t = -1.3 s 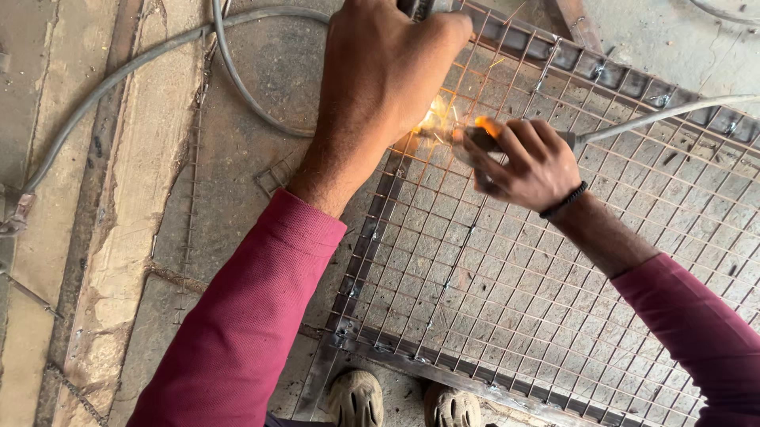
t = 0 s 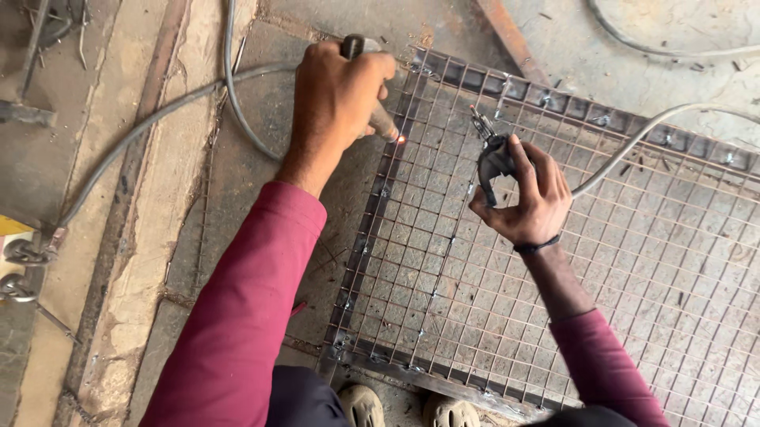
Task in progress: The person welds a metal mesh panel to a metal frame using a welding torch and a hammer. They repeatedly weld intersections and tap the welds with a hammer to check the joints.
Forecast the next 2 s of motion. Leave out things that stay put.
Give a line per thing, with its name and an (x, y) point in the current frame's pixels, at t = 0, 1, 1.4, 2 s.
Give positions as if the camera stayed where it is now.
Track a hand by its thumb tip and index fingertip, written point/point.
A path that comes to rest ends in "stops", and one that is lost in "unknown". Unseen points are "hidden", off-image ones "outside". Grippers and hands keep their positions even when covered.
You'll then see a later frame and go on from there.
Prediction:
metal hammer: (370, 95) (395, 52) (404, 21) (430, 17)
black welding electrode holder: (496, 160) (549, 187) (557, 204) (508, 174)
left hand: (381, 69)/(378, 88) (408, 38)/(410, 60) (417, 5)/(408, 36) (445, 23)/(431, 47)
right hand: (485, 187)/(514, 138) (535, 223)/(565, 166) (539, 241)/(573, 180) (501, 207)/(522, 150)

